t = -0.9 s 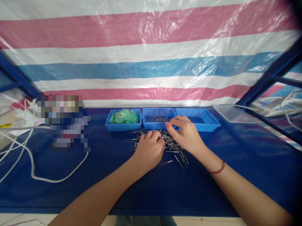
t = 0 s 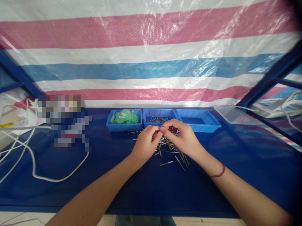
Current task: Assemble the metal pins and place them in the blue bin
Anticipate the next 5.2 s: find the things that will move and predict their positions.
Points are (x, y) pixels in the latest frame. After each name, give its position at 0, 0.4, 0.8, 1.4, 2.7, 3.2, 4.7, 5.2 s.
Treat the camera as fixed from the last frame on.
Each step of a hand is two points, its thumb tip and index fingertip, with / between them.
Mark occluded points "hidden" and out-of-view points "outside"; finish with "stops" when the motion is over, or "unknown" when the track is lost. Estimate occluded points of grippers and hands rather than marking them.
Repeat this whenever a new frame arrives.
thin metal pin: (159, 129) (161, 127) (168, 118) hidden hidden hidden hidden hidden
left hand: (162, 133)/(162, 134) (160, 130)/(160, 131) (162, 134)/(163, 134) (168, 146)/(170, 143) (158, 131)/(159, 133) (161, 132)/(161, 130) (168, 145)/(165, 146) (170, 145)/(167, 141)
right hand: (163, 130)/(162, 131) (164, 128)/(162, 128) (170, 121)/(169, 123) (171, 122)/(169, 125) (162, 132)/(161, 134) (164, 127)/(162, 129) (168, 124)/(166, 127) (166, 131)/(163, 133)

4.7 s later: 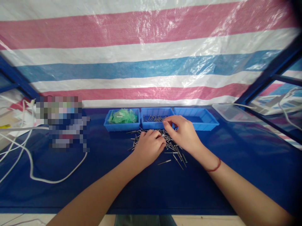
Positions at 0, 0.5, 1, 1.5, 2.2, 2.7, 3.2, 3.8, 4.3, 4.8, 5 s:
thin metal pin: hidden hidden (159, 133) (157, 135) (166, 117) hidden hidden hidden hidden hidden hidden
thin metal pin: hidden hidden hidden hidden hidden hidden (158, 135) (158, 137) (159, 127) (166, 118) hidden
left hand: (167, 144)/(164, 145) (169, 143)/(166, 140) (158, 137)/(159, 137) (157, 139)/(157, 139) (159, 148)/(158, 146) (156, 142)/(155, 144) (155, 138)/(156, 139) (161, 140)/(160, 141) (157, 136)/(156, 134) (152, 138)/(155, 138) (155, 146)/(156, 145)
right hand: (166, 123)/(164, 126) (164, 130)/(162, 132) (161, 135)/(160, 136) (161, 137)/(158, 137) (169, 119)/(168, 119) (162, 135)/(161, 135) (160, 136)/(159, 137) (161, 138)/(161, 139) (164, 130)/(162, 130) (169, 122)/(169, 123) (169, 125)/(167, 128)

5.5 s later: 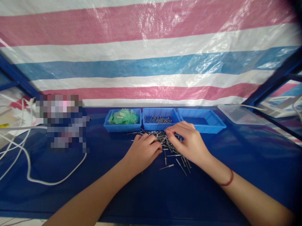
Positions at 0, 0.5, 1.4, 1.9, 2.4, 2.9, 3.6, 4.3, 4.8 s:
thin metal pin: hidden hidden hidden (159, 138) (161, 139) (161, 139) (167, 120) hidden hidden
left hand: (162, 151)/(159, 151) (162, 151)/(156, 150) (158, 151)/(155, 152) (158, 140)/(158, 142) (162, 142)/(161, 146) (160, 144)/(159, 144) (161, 148)/(163, 145) (167, 153)/(168, 154) (167, 152)/(164, 151)
right hand: (168, 133)/(167, 137) (168, 134)/(166, 138) (167, 136)/(166, 141) (164, 140)/(162, 142) (165, 139)/(167, 142) (166, 140)/(162, 141) (170, 123)/(171, 123) (168, 131)/(166, 133) (165, 135)/(164, 139)

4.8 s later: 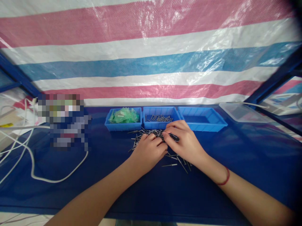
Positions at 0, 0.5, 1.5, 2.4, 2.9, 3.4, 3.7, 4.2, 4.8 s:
thin metal pin: hidden (161, 134) (160, 133) (164, 118) hidden hidden hidden hidden hidden
left hand: (167, 150)/(164, 149) (159, 140)/(160, 140) (158, 138)/(160, 139) (158, 137)/(158, 135) (156, 139)/(158, 141) (162, 150)/(168, 150) (164, 152)/(165, 150) (162, 144)/(161, 145) (160, 139)/(160, 138)
right hand: (165, 134)/(164, 137) (165, 137)/(163, 138) (164, 135)/(164, 136) (168, 122)/(166, 123) (168, 126)/(167, 126) (171, 129)/(169, 133) (169, 131)/(167, 135) (170, 132)/(167, 133) (164, 136)/(163, 138)

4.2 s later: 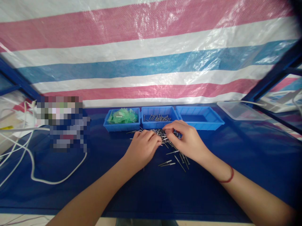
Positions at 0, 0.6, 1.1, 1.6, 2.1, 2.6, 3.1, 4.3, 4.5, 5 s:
thin metal pin: hidden (158, 134) (158, 136) (157, 129) (163, 119) hidden hidden hidden hidden hidden
left hand: (160, 143)/(159, 144) (158, 139)/(158, 137) (160, 140)/(159, 141) (156, 137)/(155, 133) (149, 146)/(152, 147) (153, 153)/(152, 154) (155, 142)/(154, 143) (153, 148)/(152, 150) (153, 144)/(153, 146) (157, 140)/(156, 142)
right hand: (168, 131)/(165, 133) (162, 136)/(160, 138) (161, 138)/(159, 139) (164, 130)/(160, 130) (164, 125)/(165, 122) (164, 134)/(162, 124) (160, 138)/(160, 139) (161, 144)/(160, 149) (159, 144)/(159, 148) (159, 137)/(160, 139)

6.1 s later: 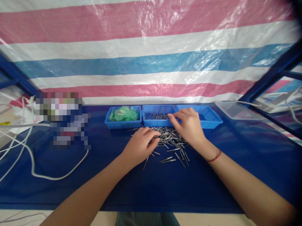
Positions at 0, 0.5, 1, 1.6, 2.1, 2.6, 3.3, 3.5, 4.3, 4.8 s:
thin metal pin: hidden hidden hidden (162, 128) (161, 131) (164, 115) hidden hidden hidden hidden
left hand: (159, 139)/(161, 136) (164, 143)/(167, 143) (166, 138)/(165, 139) (164, 133)/(163, 134) (163, 135)/(162, 136) (159, 131)/(159, 122) (175, 150)/(170, 147) (176, 151)/(170, 148) (159, 132)/(160, 132) (161, 130)/(160, 131)
right hand: (170, 116)/(171, 119) (171, 122)/(172, 130) (170, 125)/(172, 133) (165, 130)/(164, 133) (164, 133)/(163, 134) (170, 120)/(167, 119) (172, 121)/(169, 118) (172, 123)/(168, 121) (166, 132)/(162, 133) (162, 132)/(158, 133)

